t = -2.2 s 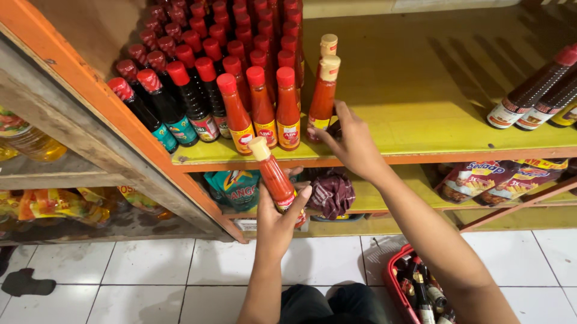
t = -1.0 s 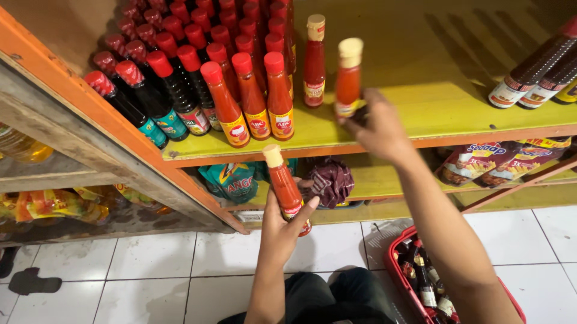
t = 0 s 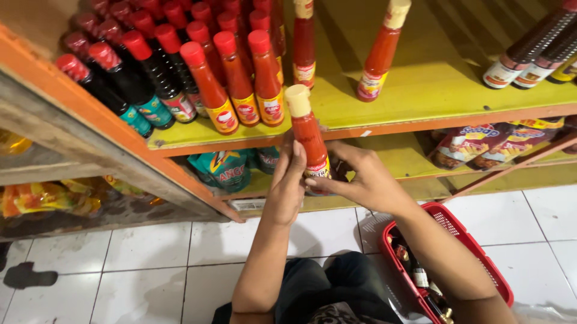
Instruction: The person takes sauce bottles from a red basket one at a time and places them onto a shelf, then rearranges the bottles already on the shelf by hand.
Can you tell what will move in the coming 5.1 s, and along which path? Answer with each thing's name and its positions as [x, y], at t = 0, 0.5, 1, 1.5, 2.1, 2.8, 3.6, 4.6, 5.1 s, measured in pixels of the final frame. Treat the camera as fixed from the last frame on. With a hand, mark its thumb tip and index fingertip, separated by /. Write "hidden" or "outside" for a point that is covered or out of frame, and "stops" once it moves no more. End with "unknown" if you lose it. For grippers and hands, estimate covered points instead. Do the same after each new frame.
chili sauce bottle, cream cap, Ekstra Pedas label: [308, 140] [411, 59] [408, 78] stops
chili sauce bottle, cream cap, Bangkok label: hidden hidden hidden [464, 236] [459, 230] [424, 218] [494, 201] [411, 166] [331, 141]
chili sauce bottle, cream cap, Ekstra Pedas label: hidden hidden hidden hidden [455, 231] [433, 229] [511, 222] [476, 150] [442, 102]
left hand: [296, 145]/[313, 124] [340, 134]/[339, 108] [404, 156]/[410, 145] [433, 234]/[436, 226] [433, 222]/[429, 223] [405, 224]/[401, 219] [466, 215]/[467, 205] [410, 188]/[411, 163] [336, 155]/[330, 140]
right hand: [316, 185]/[318, 143] [387, 100]/[400, 78] [463, 154]/[488, 133] [463, 261]/[467, 262] [440, 243]/[454, 236] [429, 240]/[438, 237] [527, 252]/[495, 242] [462, 184]/[460, 159] [400, 130]/[426, 93]

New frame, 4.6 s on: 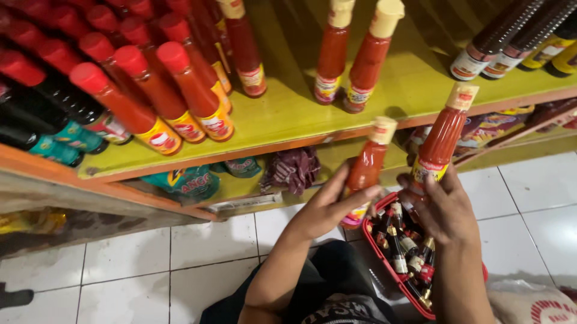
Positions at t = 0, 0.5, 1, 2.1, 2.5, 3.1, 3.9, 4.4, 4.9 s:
chili sauce bottle, cream cap, Bangkok label: [366, 173] [274, 150] [293, 145] [313, 58] hidden hidden hidden hidden hidden
chili sauce bottle, cream cap, Ekstra Pedas label: [442, 140] [399, 93] [371, 68] [348, 54] hidden hidden hidden hidden hidden
left hand: [372, 191]/[375, 160] [289, 161]/[283, 144] [306, 157]/[301, 139] [338, 88]/[307, 64] [435, 208]/[442, 177] [430, 231]/[439, 213] [443, 225]/[450, 208] [440, 212]/[449, 197] [442, 225]/[456, 207]
right hand: [429, 177]/[427, 149] [358, 126]/[381, 83] [351, 111]/[372, 67] [358, 112]/[383, 71] [441, 189]/[460, 181] [438, 239]/[458, 241] [444, 218]/[456, 219] [431, 223]/[445, 215] [446, 216]/[453, 215]

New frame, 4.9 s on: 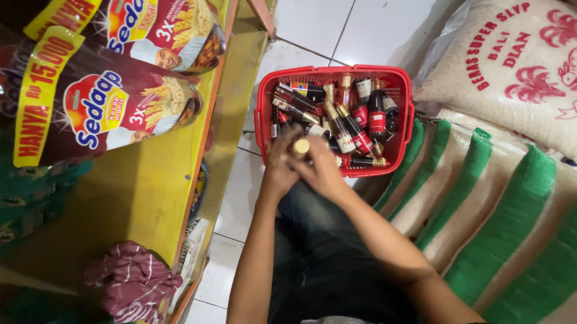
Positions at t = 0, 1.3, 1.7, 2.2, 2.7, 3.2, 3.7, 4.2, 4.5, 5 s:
chili sauce bottle, cream cap, Pedas label: [300, 151] [265, 171] [280, 154] [280, 165] [263, 193] [238, 213] outside outside outside outside
chili sauce bottle, cream cap, Bangkok label: [345, 94] [337, 94] [307, 144] [295, 160] [273, 186] [242, 210] outside outside outside outside
chili sauce bottle, cream cap, Pedas label: hidden hidden hidden [355, 96] [355, 112] [313, 137] [230, 263] outside outside outside
left hand: [305, 159]/[294, 131] [286, 168]/[276, 162] [296, 163]/[280, 145] [300, 167]/[290, 152] [280, 188]/[271, 176] [253, 209]/[246, 194] [191, 320]/[185, 301] outside outside outside
right hand: [294, 156]/[300, 144] [325, 100]/[346, 85] [305, 140]/[313, 132] [344, 119]/[349, 122] [353, 127]/[363, 132] [340, 137]/[341, 129] [233, 234]/[224, 226] outside/[173, 321] outside/[186, 323] outside

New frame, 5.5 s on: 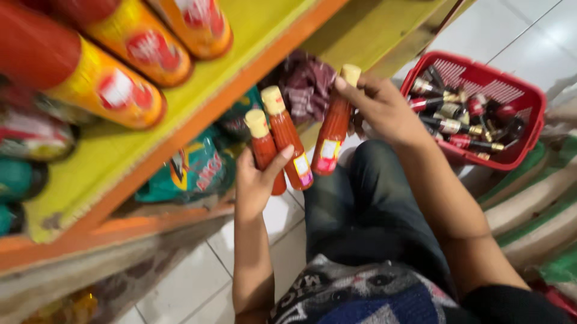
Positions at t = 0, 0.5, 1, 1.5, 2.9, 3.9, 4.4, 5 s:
chili sauce bottle, cream cap, Pedas label: [265, 153] [295, 145] [349, 116] [357, 152] [318, 161] [283, 173] [283, 176] [294, 172]
chili sauce bottle, cream cap, Bangkok label: [288, 140] [318, 133] [372, 103] [378, 137] [338, 136] [295, 146] [297, 152] [311, 143]
chili sauce bottle, cream cap, Pedas label: [335, 121] [380, 104] [413, 83] [411, 128] [406, 97] [365, 88] [348, 82] outside
left hand: [288, 150]/[281, 138] [318, 142]/[312, 128] [374, 111]/[364, 95] [375, 138]/[367, 124] [337, 143]/[326, 126] [283, 154]/[278, 139] [296, 159]/[280, 140] [312, 153]/[289, 129]
right hand: [341, 84]/[335, 101] [395, 72]/[383, 85] [404, 31]/[390, 58] [397, 75]/[381, 89] [417, 25]/[380, 50] [354, 94]/[340, 35] [347, 102]/[322, 54] outside

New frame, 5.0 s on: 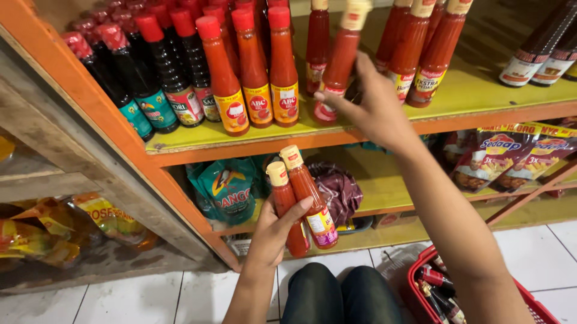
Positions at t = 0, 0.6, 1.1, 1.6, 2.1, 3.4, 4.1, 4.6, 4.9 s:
chili sauce bottle, cream cap, Pedas label: [288, 209] [287, 203] [284, 203] [285, 202] [289, 204] [274, 218] [289, 204] [305, 185] [355, 149]
chili sauce bottle, cream cap, Bangkok label: [310, 197] [309, 193] [304, 192] [305, 193] [311, 194] [291, 190] [327, 184] [415, 160] [471, 148]
chili sauce bottle, cream cap, Pedas label: [340, 63] [324, 66] [408, 54] [334, 63] [330, 60] outside stops
left hand: [306, 200]/[302, 183] [306, 196]/[303, 180] [302, 197]/[302, 182] [302, 196]/[302, 182] [308, 197]/[306, 183] [265, 195]/[291, 158] [276, 178]/[308, 154] [278, 165]/[310, 156] [360, 144]/[351, 114]
right hand: [321, 98]/[340, 52] [319, 122]/[332, 82] [384, 97]/[388, 78] [327, 113]/[338, 90] [324, 111]/[334, 89] [325, 226]/[329, 191] [343, 225]/[362, 192] [407, 202]/[389, 186] [430, 181]/[433, 152]

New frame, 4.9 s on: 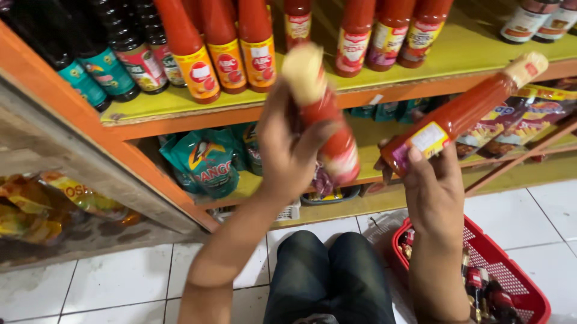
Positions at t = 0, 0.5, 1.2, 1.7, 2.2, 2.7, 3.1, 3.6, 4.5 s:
chili sauce bottle, cream cap, Pedas label: [323, 117] [366, 26] outside outside outside outside outside [377, 7] hidden
chili sauce bottle, cream cap, Bangkok label: [460, 115] [482, 109] [454, 62] outside outside outside outside [412, 11] hidden
left hand: [329, 112]/[321, 74] outside [377, 28]/outside [364, 39]/outside [366, 34]/outside [364, 37]/outside [362, 37]/outside [388, 67]/[354, 5] [444, 246]/[457, 233]
right hand: [413, 152]/[419, 120] [426, 145]/[440, 113] [399, 107]/[417, 72] [389, 50]/[431, 11] [389, 50]/[426, 13] [376, 51]/[412, 13] [381, 48]/[413, 2] [400, 83]/[429, 50] [487, 278]/[490, 277]

